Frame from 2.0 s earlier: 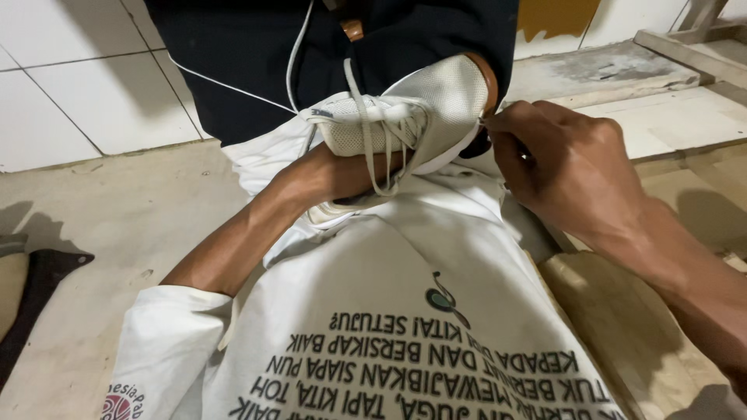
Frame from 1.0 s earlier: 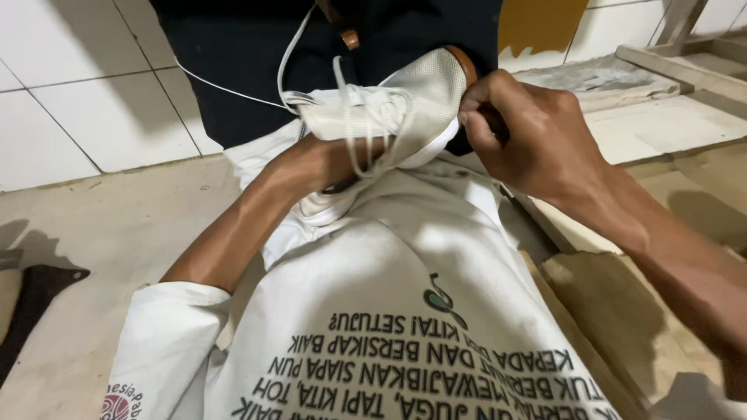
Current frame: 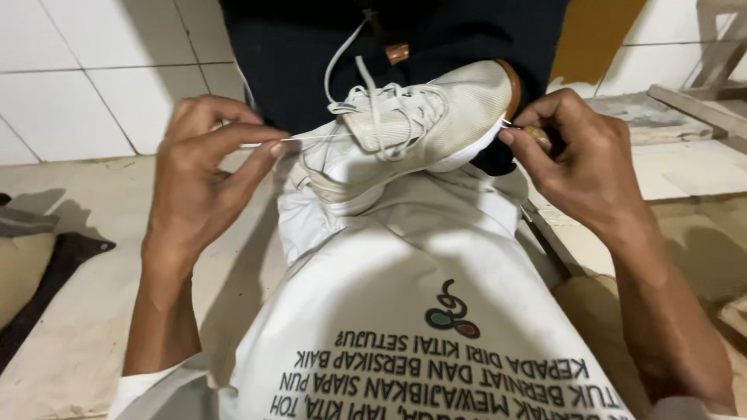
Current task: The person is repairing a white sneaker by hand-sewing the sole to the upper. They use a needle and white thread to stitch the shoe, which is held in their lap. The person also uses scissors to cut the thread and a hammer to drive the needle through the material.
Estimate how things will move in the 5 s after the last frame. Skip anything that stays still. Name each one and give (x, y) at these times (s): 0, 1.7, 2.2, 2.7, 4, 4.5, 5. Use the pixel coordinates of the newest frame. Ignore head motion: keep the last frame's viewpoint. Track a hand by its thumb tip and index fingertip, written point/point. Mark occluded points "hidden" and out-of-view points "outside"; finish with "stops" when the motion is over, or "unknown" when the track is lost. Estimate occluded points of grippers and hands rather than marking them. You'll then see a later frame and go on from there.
white mesh sneaker: (406, 131) (429, 134) (423, 136) (429, 138) (422, 119) (422, 120) (481, 122)
wooden-handled stitching awl: (535, 136) (536, 141) (527, 136) (525, 141) (539, 139) (528, 132) (623, 145)
white sewing thread: (292, 139) (292, 132) (282, 133) (292, 133) (510, 117) (507, 116) (570, 133)
left hand: (285, 153)/(285, 138) (421, 155)/(415, 155) (389, 157)/(401, 147) (430, 160)/(442, 152) (381, 139)/(386, 140) (389, 133)/(400, 125) (457, 128)/(450, 124)
right hand: (507, 140)/(527, 133) (507, 152)/(523, 145) (503, 146)/(526, 90) (495, 151)/(513, 83) (496, 149)/(551, 64) (476, 141)/(534, 52) (604, 116)/(641, 82)

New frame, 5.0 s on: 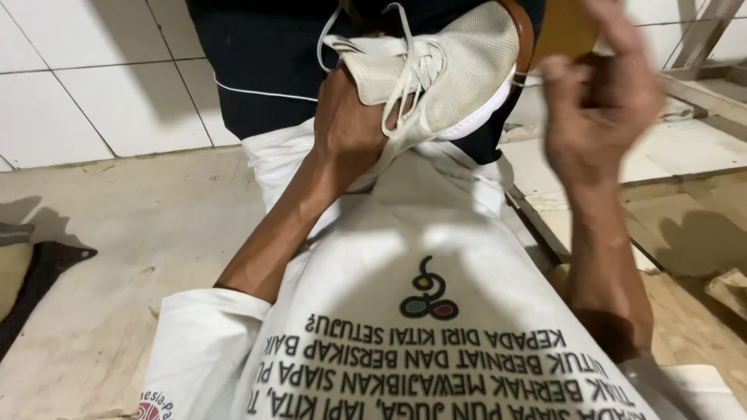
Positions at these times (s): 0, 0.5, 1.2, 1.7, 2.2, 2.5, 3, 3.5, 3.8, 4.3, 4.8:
white mesh sneaker: (432, 84) (395, 65) (399, 79) (379, 55) (380, 56) (375, 57) (344, 42) (376, 36) (374, 36) (386, 42) (381, 61)
wooden-handled stitching awl: (584, 84) (605, 90) (519, 93) (531, 79) (545, 65) (593, 22) outside outside (686, 26) outside (576, 57)
white sewing thread: (528, 81) (516, 34) (494, 58) (520, 56) (495, 45) (509, 21) outside outside outside (521, 2) (501, 43)
left hand: (407, 94)/(401, 91) (373, 84)/(354, 98) (373, 98)/(377, 75) (358, 77)/(356, 88) (358, 74)/(352, 86) (363, 72)/(365, 65) (210, 51)/(242, 38) (244, 36)/(249, 42) (317, 61)/(335, 18) (320, 81)/(345, 59) (318, 87)/(305, 102)
right hand: (561, 55)/(593, 10) (555, 91)/(607, 8) (516, 17)/(515, 53) (613, 84)/(580, 90) (502, 67)/(502, 64) outside outside outside outside outside (532, 62)/(527, 49)

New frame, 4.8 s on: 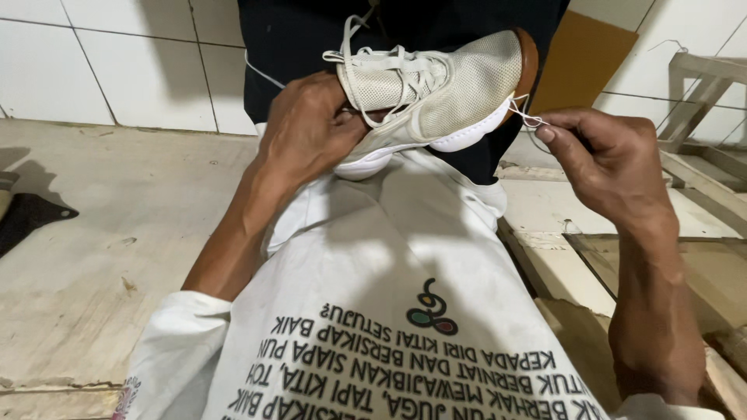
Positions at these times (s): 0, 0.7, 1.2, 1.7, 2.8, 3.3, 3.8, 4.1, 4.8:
white mesh sneaker: (430, 103) (443, 92) (429, 92) (417, 87) (440, 115) (408, 148) (407, 153) (408, 151) (386, 146)
wooden-handled stitching awl: (579, 140) (620, 68) (593, 63) (581, 59) (555, 190) (533, 198) (517, 192) (516, 192) (487, 159)
white sewing thread: (525, 114) (546, 71) (524, 72) (512, 59) (265, 113) stops
left hand: (372, 109)/(356, 119) (346, 86)/(340, 99) (334, 85)/(309, 102) (285, 61)/(265, 84) (437, 135)/(431, 138) (420, 132)/(433, 139) (428, 147)/(431, 151) (438, 155)/(429, 169) (414, 152)/(412, 152)
right hand: (545, 136)/(541, 125) (556, 45)/(566, 49) (540, 52)/(546, 50) (519, 53)/(529, 47) (562, 175)/(564, 149) (511, 211)/(512, 177) (492, 196)/(489, 167) (490, 193)/(487, 169) (480, 155)/(468, 149)

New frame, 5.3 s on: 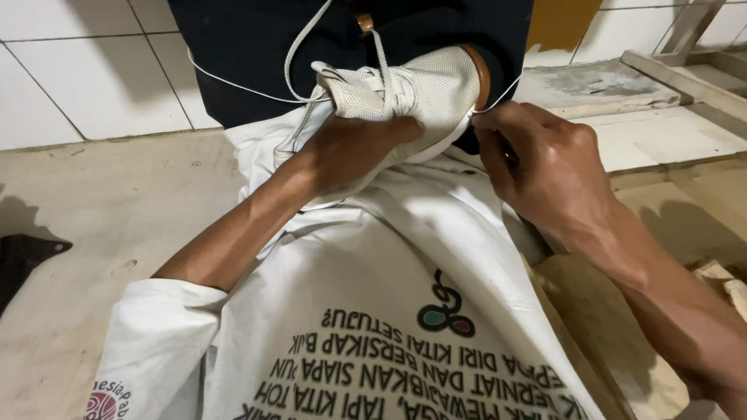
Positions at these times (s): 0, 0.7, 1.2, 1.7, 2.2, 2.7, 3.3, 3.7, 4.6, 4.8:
white mesh sneaker: (394, 117) (435, 100) (420, 110) (423, 101) (442, 97) (452, 98) (426, 121) (427, 113) (441, 103) (445, 98)
wooden-handled stitching awl: (500, 138) (514, 136) (527, 142) (528, 135) (527, 136) (544, 137) (529, 141) (528, 139) (527, 114) (535, 115)
white sewing thread: (245, 90) (273, 56) (284, 100) (310, 86) (260, 38) (297, 42) (271, 82) (276, 81) (281, 91) (283, 83)
left hand: (418, 133)/(415, 138) (426, 156)/(447, 113) (306, 93)/(310, 78) (305, 48)/(299, 63) (386, 103)/(382, 110) (460, 123)/(468, 110) (396, 109)/(418, 86) (427, 136)/(438, 130) (428, 134)/(436, 129) (432, 130)/(440, 120)
right hand: (495, 135)/(485, 128) (493, 131)/(504, 131) (504, 136)/(519, 134) (499, 136)/(519, 125) (499, 138)/(518, 129) (515, 136)/(532, 131) (499, 142)/(514, 136) (499, 134)/(518, 132) (506, 126)/(536, 49) (511, 126)/(540, 46)

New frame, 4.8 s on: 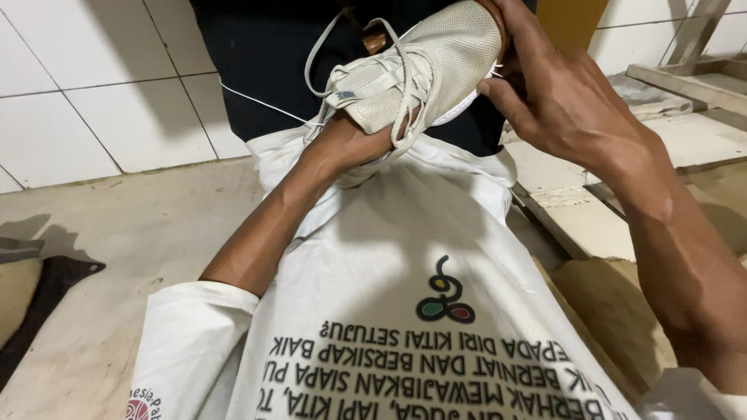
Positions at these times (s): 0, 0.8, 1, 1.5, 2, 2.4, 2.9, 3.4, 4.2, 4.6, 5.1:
white mesh sneaker: (414, 79) (420, 68) (418, 68) (417, 66) (426, 84) (428, 80) (404, 44) (402, 56) (402, 59) (377, 54) (404, 55)
wooden-handled stitching awl: (509, 75) (520, 94) (512, 105) (521, 89) (516, 87) (632, 181) (608, 106) (528, 79) (605, 65) hidden hidden
white sewing thread: (268, 106) (500, 61) (498, 65) (501, 61) (509, 67) (529, 86) (516, 49) (498, 52) (544, 27) (536, 30) (524, 34)
left hand: (413, 113)/(424, 95) (389, 118)/(417, 88) (401, 101)/(416, 85) (398, 93)/(412, 83) (414, 102)/(414, 95) (417, 89)/(411, 74) (372, 67)/(362, 85) (372, 82)/(367, 95) (374, 80)/(371, 87) (369, 74)/(370, 70) (394, 78)/(393, 71)
right hand: (487, 92)/outside (475, 92)/(537, 17) (468, 105)/(534, 24) (468, 100)/(546, 3) (471, 94)/(514, 34) (612, 162)/(594, 153) (569, 86)/(584, 55) (514, 82)/(513, 73) (599, 32)/(609, 40) unknown

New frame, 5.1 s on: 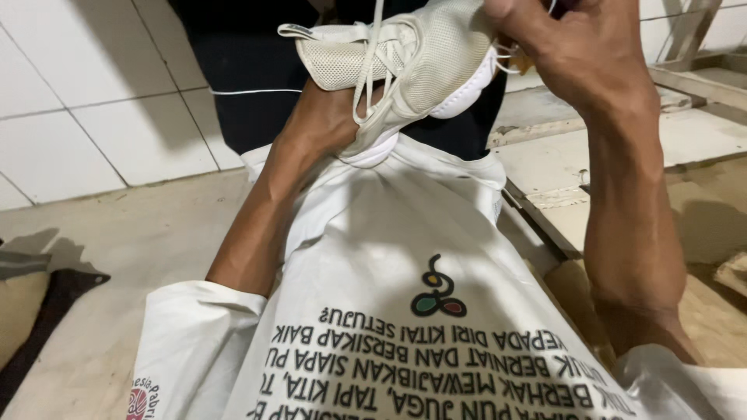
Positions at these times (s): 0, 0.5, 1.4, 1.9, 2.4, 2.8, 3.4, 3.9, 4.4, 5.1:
white mesh sneaker: (403, 72) (403, 81) (412, 67) (414, 73) (423, 76) (419, 78) (420, 81) (417, 79) (428, 76) (443, 98)
wooden-handled stitching awl: hidden hidden (580, 74) (599, 79) (577, 100) (532, 101) (543, 93) (538, 80) (553, 82) (589, 84)
white sewing thread: (507, 58) (497, 66) (526, 28) (500, 54) (519, 69) (498, 83) (306, 119) (297, 121) (279, 22) (279, 22)
left hand: (393, 92)/(392, 87) (270, 101)/(290, 97) (320, 103)/(347, 91) (346, 117)/(341, 114) (370, 110)/(368, 110) (366, 113)/(372, 104) (341, 117)/(319, 129) (335, 114)/(315, 133) (271, 90)/(231, 57) (431, 126)/(455, 131)
right hand: (498, 1)/(519, 25) (489, 9)/(528, 28) (549, 68)/(551, 56) (558, 55)/(548, 54) (520, 86)/(527, 89) (498, 72)/(517, 93) (510, 79)/(526, 83) (509, 70)/(520, 75) (517, 58)/(540, 74) (521, 108)/(551, 112)

